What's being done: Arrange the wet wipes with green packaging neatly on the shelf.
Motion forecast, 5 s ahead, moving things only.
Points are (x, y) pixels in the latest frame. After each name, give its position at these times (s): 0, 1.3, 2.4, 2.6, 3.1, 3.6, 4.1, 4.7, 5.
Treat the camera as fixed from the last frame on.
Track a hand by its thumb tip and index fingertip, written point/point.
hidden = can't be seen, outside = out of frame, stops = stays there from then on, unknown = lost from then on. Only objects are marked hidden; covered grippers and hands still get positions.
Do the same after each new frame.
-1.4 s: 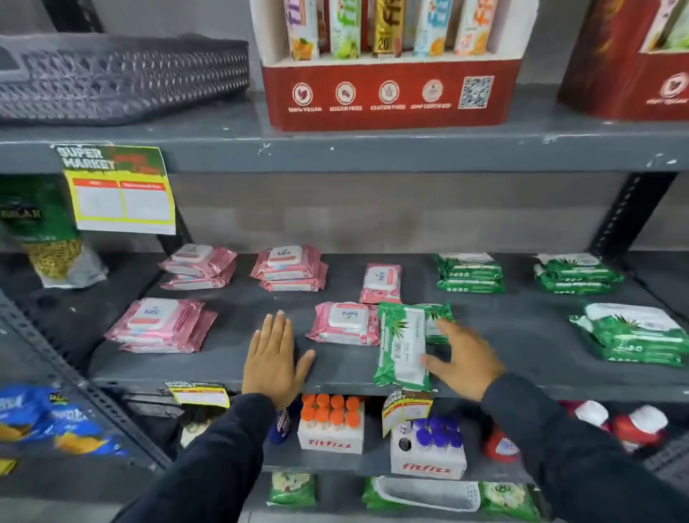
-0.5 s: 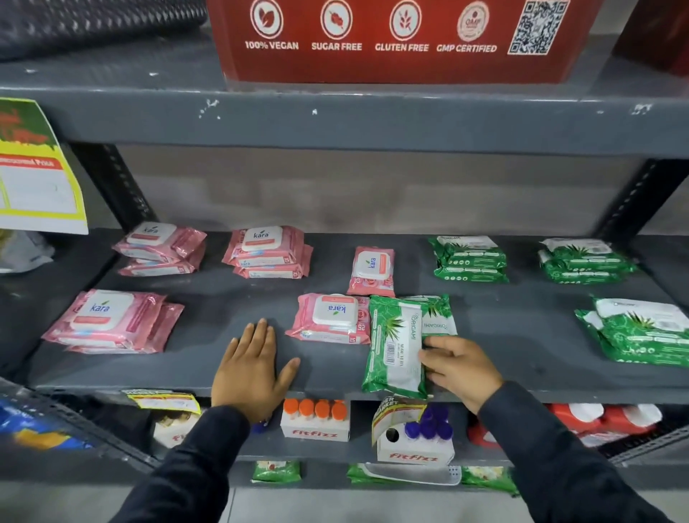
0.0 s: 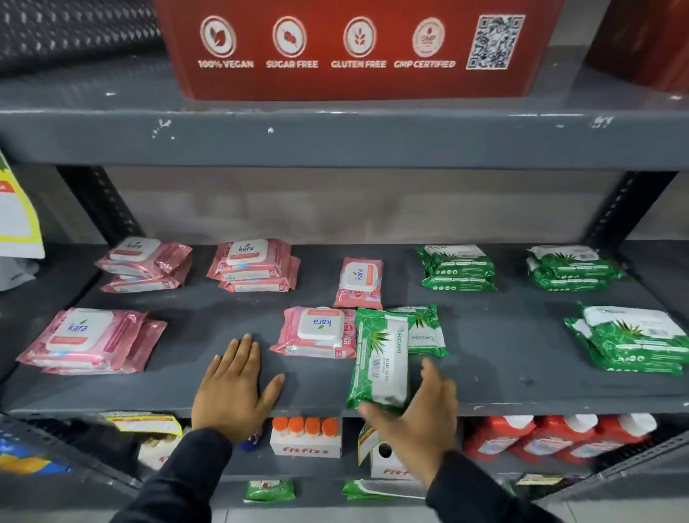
green wet wipes pack: (380, 360) (437, 348) (506, 346) (509, 347) (544, 382) stops
green wet wipes pack: (421, 330) (421, 330) (421, 330) (421, 330) (421, 330) (403, 334) (402, 335) (468, 328) (494, 338)
right hand: (359, 409)/(418, 362) (433, 394)/(468, 334) (520, 368)/(498, 298) (519, 370)/(499, 296) (435, 360)/(435, 288) (418, 361)/(404, 287) (418, 352)/(404, 286) (493, 350)/(478, 279) (516, 363)/(503, 297)

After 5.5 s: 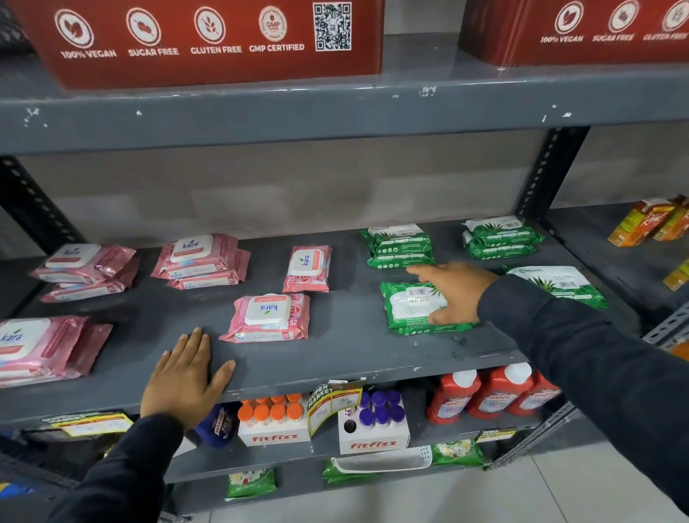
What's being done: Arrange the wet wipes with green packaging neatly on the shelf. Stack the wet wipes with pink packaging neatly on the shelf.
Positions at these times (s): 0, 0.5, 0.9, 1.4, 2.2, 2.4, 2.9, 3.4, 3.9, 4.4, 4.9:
left hand: (229, 361)/(202, 334) (230, 361)/(203, 334) (230, 362)/(203, 334) (229, 361)/(203, 334) (230, 362)/(204, 336) (230, 361)/(204, 336) (229, 360)/(203, 335) (230, 362)/(203, 337) (230, 361)/(204, 335) (229, 361)/(202, 335) (214, 386)/(191, 371)
right hand: (428, 320)/(409, 263) (424, 288)/(421, 260) (444, 314)/(401, 286) (426, 329)/(425, 284) (413, 343)/(467, 288) (384, 348)/(456, 310) (385, 322)/(463, 294) (382, 331)/(460, 297) (391, 336)/(460, 295) (360, 340)/(431, 295) (281, 333)/(274, 294)

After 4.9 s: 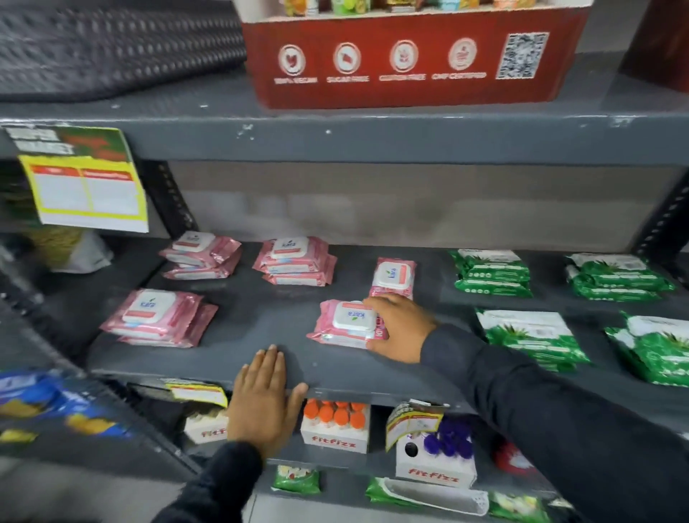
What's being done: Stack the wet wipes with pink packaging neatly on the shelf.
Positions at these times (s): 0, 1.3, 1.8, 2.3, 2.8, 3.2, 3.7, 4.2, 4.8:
pink wet wipes pack: (348, 324) (344, 329) (303, 312) (271, 328) (275, 327) (269, 329) (279, 318) (275, 325) (268, 331)
left hand: (303, 381)/(279, 362) (296, 407)/(280, 378) (295, 407)/(280, 376) (293, 414)/(279, 375) (294, 415)/(279, 373) (293, 422)/(281, 373) (291, 430)/(282, 376) (292, 428)/(283, 373) (291, 424)/(281, 367)
right hand: (368, 342)/(363, 302) (345, 343)/(355, 320) (309, 326)/(319, 302) (276, 340)/(283, 313) (321, 320)/(298, 296) (298, 318)/(259, 332) (297, 313)/(278, 299) (269, 322)/(293, 295) (294, 350)/(296, 324)

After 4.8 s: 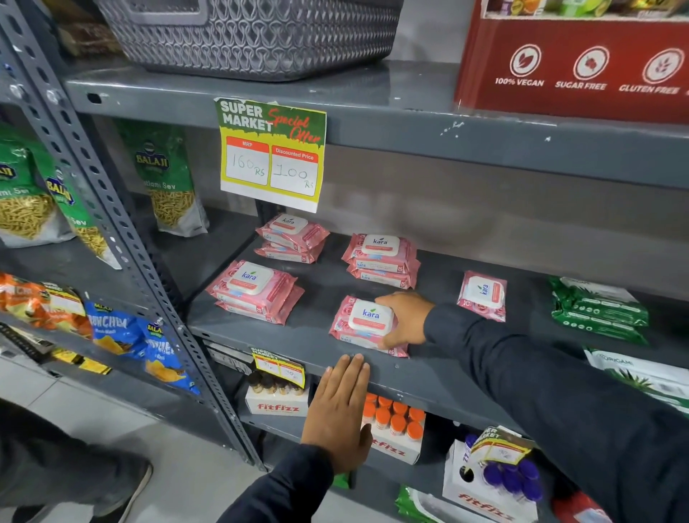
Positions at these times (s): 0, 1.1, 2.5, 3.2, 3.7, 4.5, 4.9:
pink wet wipes pack: (482, 295) (481, 290) (378, 307) (381, 307) (375, 305) (373, 304) (362, 305)
left hand: (368, 420)/(366, 362) (369, 423)/(364, 365) (372, 423)/(364, 360) (371, 421)/(365, 359) (374, 421)/(365, 359) (376, 414)/(365, 359) (295, 278)/(272, 254)
right hand: (379, 348)/(382, 322) (460, 307)/(506, 290) (374, 325)/(389, 273) (404, 314)/(371, 287) (367, 325)/(390, 298) (380, 282)/(391, 250) (369, 312)/(376, 272)

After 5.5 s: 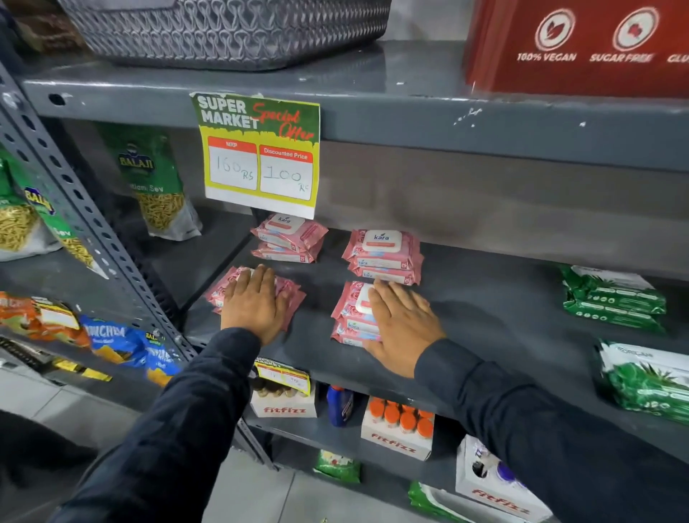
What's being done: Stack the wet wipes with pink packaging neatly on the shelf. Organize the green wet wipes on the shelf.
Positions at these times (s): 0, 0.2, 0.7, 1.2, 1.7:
left hand: (284, 290)/(268, 273) (283, 285)/(263, 263) (507, 319)/(487, 277) (652, 361)/(622, 314) (583, 399)/(538, 351)
right hand: (362, 339)/(372, 285) (370, 332)/(394, 270) (625, 346)/(616, 318) (660, 369)/(653, 345) outside

